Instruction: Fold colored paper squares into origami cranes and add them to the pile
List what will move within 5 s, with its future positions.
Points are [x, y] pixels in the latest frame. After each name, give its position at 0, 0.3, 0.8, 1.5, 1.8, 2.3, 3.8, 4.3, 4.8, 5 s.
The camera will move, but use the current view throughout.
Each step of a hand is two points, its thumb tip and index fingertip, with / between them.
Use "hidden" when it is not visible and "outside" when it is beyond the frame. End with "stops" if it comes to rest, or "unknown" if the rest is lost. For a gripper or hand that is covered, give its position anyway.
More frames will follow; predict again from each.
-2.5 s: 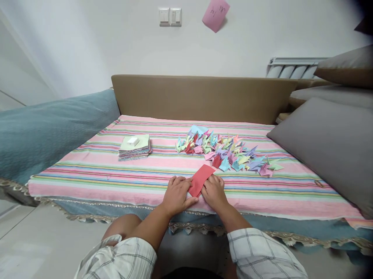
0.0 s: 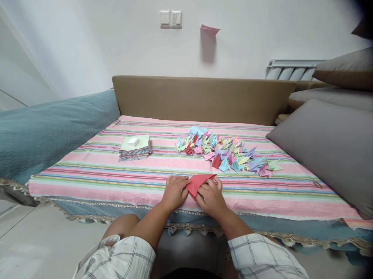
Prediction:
left hand: [186, 190]/[192, 181] [186, 190]/[194, 183] [189, 184]/[195, 177] [182, 194]/[188, 191] [193, 195]/[194, 190] [194, 192]/[192, 179] [186, 182]/[187, 169] [185, 181]/[183, 163] [186, 180]/[183, 164] [187, 177]/[183, 165]
right hand: [196, 192]/[195, 194] [197, 192]/[195, 194] [197, 194]/[196, 195] [197, 195]/[196, 195] [197, 196]/[197, 192] [196, 187]/[194, 186] unknown

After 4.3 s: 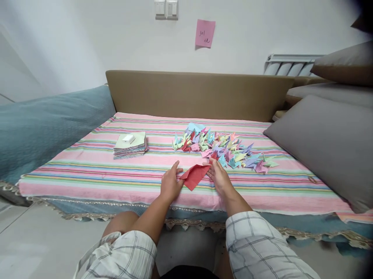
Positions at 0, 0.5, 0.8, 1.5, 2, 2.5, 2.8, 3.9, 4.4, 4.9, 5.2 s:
red origami paper: [195, 175] [195, 174] [194, 174] [192, 173] [192, 177] [193, 180] stops
left hand: [181, 179]/[179, 161] [182, 177]/[180, 162] [183, 175]/[180, 163] [183, 175]/[181, 165] [184, 175]/[183, 167] [188, 180]/[189, 173] [189, 182]/[189, 174] [186, 192]/[196, 182] [186, 192]/[196, 182] [186, 192]/[195, 184] [185, 193]/[193, 189]
right hand: [214, 159]/[209, 158] [212, 159]/[203, 159] [212, 159]/[201, 159] [207, 162]/[195, 162] [204, 164]/[194, 163] [202, 166]/[196, 165] [203, 167]/[196, 166] [199, 174]/[194, 173] [200, 179]/[192, 173] [208, 183]/[199, 182] [207, 183]/[199, 182]

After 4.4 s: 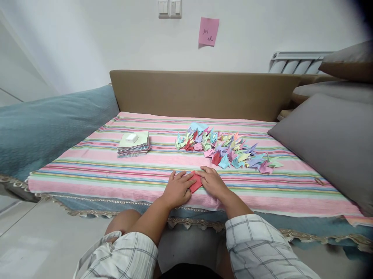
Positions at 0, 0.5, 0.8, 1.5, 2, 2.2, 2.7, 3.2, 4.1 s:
red origami paper: [195, 182] [196, 182] [194, 181] [196, 181] [194, 179] [193, 174] stops
left hand: [189, 191]/[198, 181] [188, 191]/[198, 183] [188, 192]/[195, 188] [190, 195]/[195, 185] [191, 193]/[195, 183] [192, 194]/[197, 181] [191, 197]/[194, 184] [187, 192]/[190, 180] [188, 193]/[194, 182]
right hand: [203, 178]/[195, 172] [210, 183]/[201, 181] [210, 183]/[201, 181] [207, 180]/[199, 177] [200, 176]/[197, 170] [200, 172]/[196, 167] [198, 170]/[193, 167] [200, 182]/[191, 180] [205, 176]/[199, 168]

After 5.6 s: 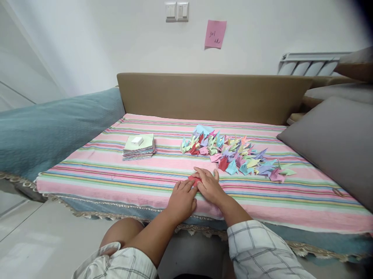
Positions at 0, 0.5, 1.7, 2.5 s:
left hand: [194, 200]/[199, 187] [194, 199]/[200, 187] [194, 192]/[196, 188] [186, 187]/[186, 177]
right hand: [200, 183]/[193, 169] [212, 181]/[206, 170] [205, 186]/[203, 182] [202, 185]/[200, 181]

